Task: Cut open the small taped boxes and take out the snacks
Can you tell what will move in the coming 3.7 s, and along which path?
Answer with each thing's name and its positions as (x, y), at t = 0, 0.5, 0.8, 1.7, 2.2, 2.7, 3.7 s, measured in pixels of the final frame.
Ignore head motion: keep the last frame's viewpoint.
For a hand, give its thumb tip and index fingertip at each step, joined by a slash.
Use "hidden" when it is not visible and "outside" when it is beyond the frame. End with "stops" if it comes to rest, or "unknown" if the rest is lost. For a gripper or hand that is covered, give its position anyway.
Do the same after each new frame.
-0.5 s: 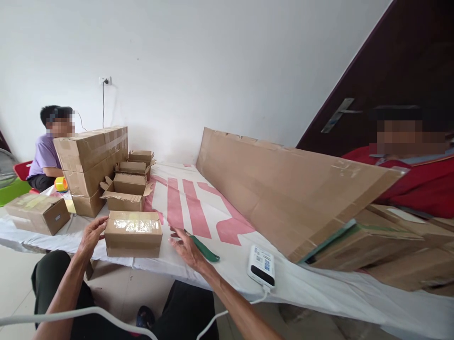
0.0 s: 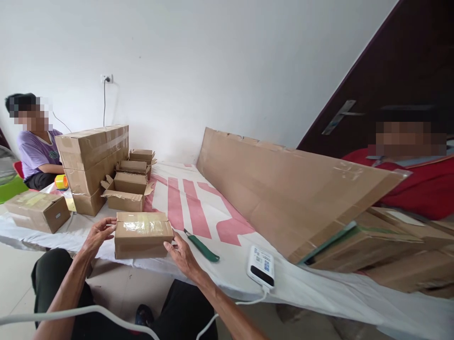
green utility knife: (204, 248) (204, 248) (204, 248) (204, 248) (196, 244) (196, 241) (135, 217)
left hand: (117, 224)/(117, 221) (120, 223)/(120, 221) (121, 222)/(120, 221) (125, 225)/(124, 223) (126, 228)/(126, 223) (119, 229)/(121, 223) (119, 229)/(121, 226)
right hand: (165, 241)/(162, 230) (166, 242)/(163, 232) (166, 243)/(165, 232) (165, 245)/(165, 237) (192, 250)/(190, 239) (204, 248)/(199, 241) (137, 219)/(134, 222)

